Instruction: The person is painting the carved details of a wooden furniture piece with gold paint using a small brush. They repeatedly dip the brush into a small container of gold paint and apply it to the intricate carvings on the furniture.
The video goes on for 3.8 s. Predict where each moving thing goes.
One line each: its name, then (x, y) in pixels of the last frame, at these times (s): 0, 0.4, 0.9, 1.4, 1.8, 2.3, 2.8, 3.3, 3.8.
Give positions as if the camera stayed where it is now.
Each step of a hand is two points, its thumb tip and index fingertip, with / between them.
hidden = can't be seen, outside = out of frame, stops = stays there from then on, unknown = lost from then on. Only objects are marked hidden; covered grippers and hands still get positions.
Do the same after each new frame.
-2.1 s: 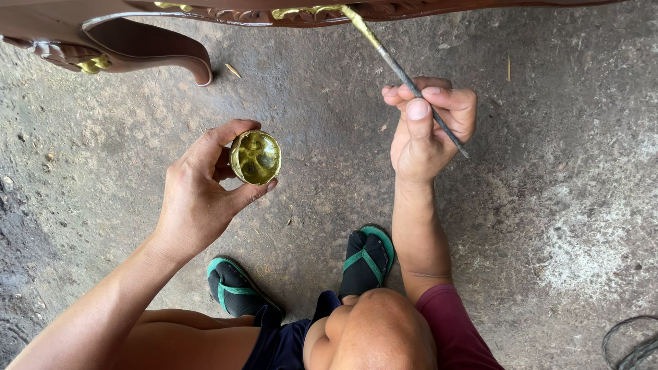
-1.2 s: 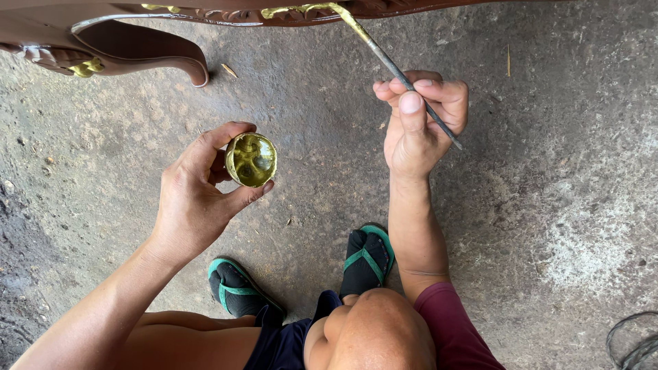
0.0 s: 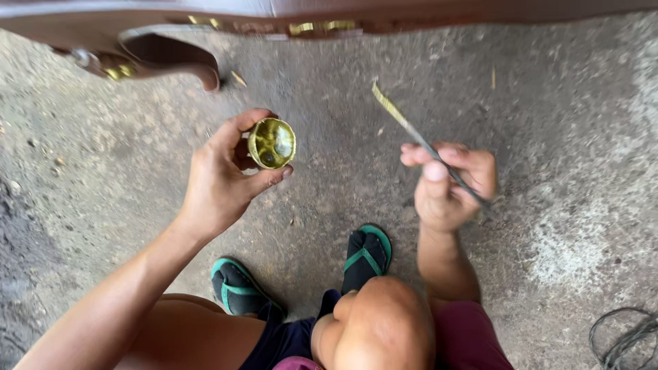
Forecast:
small cup of gold paint: (271, 143) (335, 117) (364, 124) (365, 128) (364, 126) (356, 115) (313, 89) (309, 92) (308, 96)
thin grey-handled paintbrush: (430, 148) (487, 232) (403, 222) (392, 211) (393, 204) (422, 207) (415, 207) (419, 178) (414, 180)
left hand: (290, 169)/(267, 109) (344, 154)/(330, 86) (365, 152)/(370, 88) (362, 153)/(374, 97) (361, 149)/(372, 94) (360, 145)/(358, 80) (333, 121)/(312, 61) (329, 129)/(308, 64) (328, 129)/(309, 67)
right hand: (436, 168)/(451, 154) (453, 210)/(473, 206) (389, 205)/(404, 208) (383, 190)/(398, 194) (379, 186)/(393, 187) (425, 209)/(427, 205) (418, 200)/(431, 201) (416, 172)/(432, 176) (410, 173)/(427, 177)

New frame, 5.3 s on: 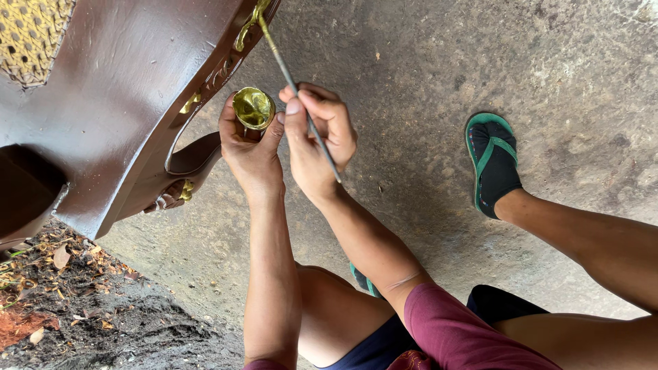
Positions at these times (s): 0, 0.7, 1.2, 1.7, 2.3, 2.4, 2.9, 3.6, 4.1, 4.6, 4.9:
small cup of gold paint: (253, 109) (250, 108) (248, 109) (247, 108) (247, 110) (247, 110) (247, 110) (249, 110) (246, 108) (266, 90) (270, 87)
thin grey-handled paintbrush: (298, 97) (308, 96) (303, 86) (300, 84) (299, 93) (297, 91) (293, 93) (297, 92) (280, 106) (329, 129) (303, 116)
left hand: (281, 115)/(238, 95) (280, 115)/(237, 94) (278, 115)/(235, 94) (276, 114)/(234, 93) (276, 115)/(232, 95) (276, 115)/(233, 95) (275, 116)/(232, 98) (277, 116)/(235, 97) (272, 112)/(231, 93) (288, 102)/(248, 70) (290, 100)/(251, 65)
right hand: (290, 94)/(301, 85) (298, 96)/(306, 86) (292, 78)/(304, 67) (291, 80)/(301, 70) (289, 92)/(298, 85) (289, 90)/(299, 80) (283, 92)/(292, 82) (287, 92)/(296, 81) (275, 104)/(282, 94) (317, 127)/(320, 119) (293, 113)/(291, 105)

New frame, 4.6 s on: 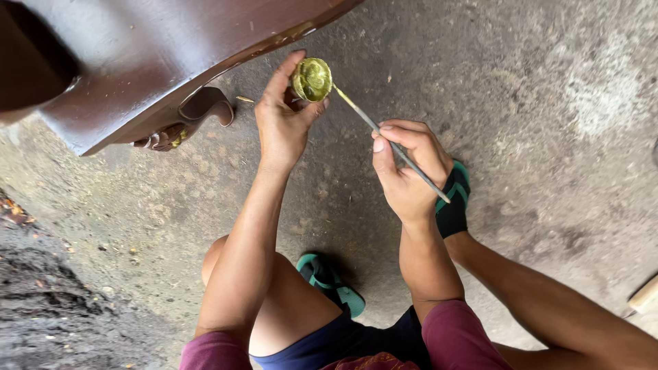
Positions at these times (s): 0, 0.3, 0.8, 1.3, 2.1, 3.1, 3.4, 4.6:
small cup of gold paint: (311, 80) (318, 80) (321, 79) (323, 86) (313, 115) (288, 129) (282, 141) (277, 151)
thin grey-handled paintbrush: (391, 143) (363, 122) (362, 119) (376, 116) (374, 110) (394, 59) (373, 31) (361, 31)
left hand: (327, 99)/(302, 54) (330, 99)/(309, 51) (332, 100)/(313, 53) (335, 104)/(316, 59) (325, 134)/(302, 88) (311, 150)/(277, 103) (306, 159)/(271, 119) (298, 168)/(264, 131)
right hand: (377, 137)/(386, 131) (351, 115)/(358, 108) (350, 112)/(354, 105) (357, 113)/(360, 107) (358, 112)/(358, 104) (405, 62)/(408, 54) (374, 42)/(382, 34) (365, 44)/(371, 38)

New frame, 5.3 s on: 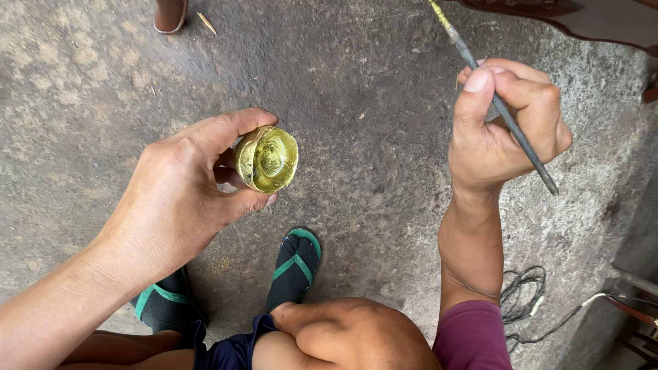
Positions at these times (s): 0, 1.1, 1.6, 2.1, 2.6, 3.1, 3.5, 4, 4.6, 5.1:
small cup of gold paint: (267, 159) (255, 159) (254, 160) (252, 159) (250, 159) (251, 156) (271, 157) (270, 158) (270, 159) (262, 149)
thin grey-handled paintbrush: (493, 95) (487, 95) (479, 94) (487, 99) (485, 98) (465, 156) (375, 211) (359, 197) (364, 191) (390, 169)
left hand: (266, 198)/(267, 123) (258, 197)/(255, 120) (258, 196)/(255, 122) (257, 198)/(252, 121) (255, 197)/(249, 119) (255, 193)/(250, 118) (272, 190)/(273, 118) (272, 192)/(276, 119) (272, 192)/(276, 119) (271, 187)/(265, 110)
right hand: (484, 65)/(491, 82) (478, 61)/(484, 84) (469, 51)/(477, 78) (481, 58)/(487, 81) (481, 66)/(484, 90) (484, 166)/(486, 155) (345, 191)/(358, 187) (337, 187)/(348, 182) (337, 181)/(346, 177) (386, 174)/(392, 164)

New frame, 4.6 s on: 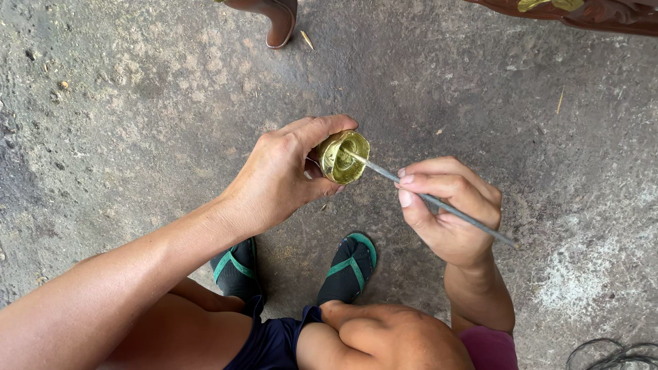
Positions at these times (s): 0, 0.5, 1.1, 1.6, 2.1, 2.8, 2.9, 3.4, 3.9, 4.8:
small cup of gold paint: (343, 157) (338, 147) (331, 148) (328, 148) stops
thin grey-handled paintbrush: (428, 197) (461, 180) (546, 120) (549, 115) (547, 112) (554, 120) (561, 120) (545, 111) (545, 112) (543, 116)
left hand: (341, 188)/(353, 122) (340, 182)/(345, 113) (335, 181)/(340, 115) (333, 181)/(337, 116) (332, 182)/(335, 117) (328, 182)/(330, 117) stops
right hand: (402, 184)/(411, 181) (456, 185)/(464, 175) (543, 125)/(560, 125) (550, 120)/(565, 120) (548, 115)/(561, 117) (554, 126)/(566, 126) (557, 124)/(569, 125) (556, 120)/(548, 124) (557, 119)/(547, 124) (546, 121)/(549, 122)

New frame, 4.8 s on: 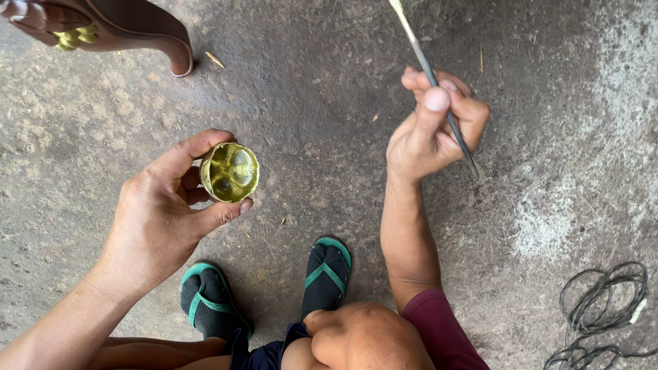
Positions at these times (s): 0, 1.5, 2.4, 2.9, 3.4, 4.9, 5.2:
small cup of gold paint: (229, 173) (246, 174) (228, 181) (228, 181) (225, 182) (234, 177) (234, 177)
thin grey-handled paintbrush: (436, 86) (335, 191) (446, 84) (447, 84) (462, 87) (407, 95) (408, 95)
left hand: (244, 205)/(226, 140) (254, 205)/(242, 138) (241, 213)/(224, 146) (238, 215)/(224, 148) (239, 215)/(221, 148) (246, 208)/(231, 146) (247, 207)/(232, 145)
right hand: (439, 91)/(445, 90) (322, 190)/(329, 183) (433, 71)/(448, 70) (435, 68)/(450, 68) (443, 69)/(458, 69) (396, 97)/(407, 99) (396, 98)/(407, 100)

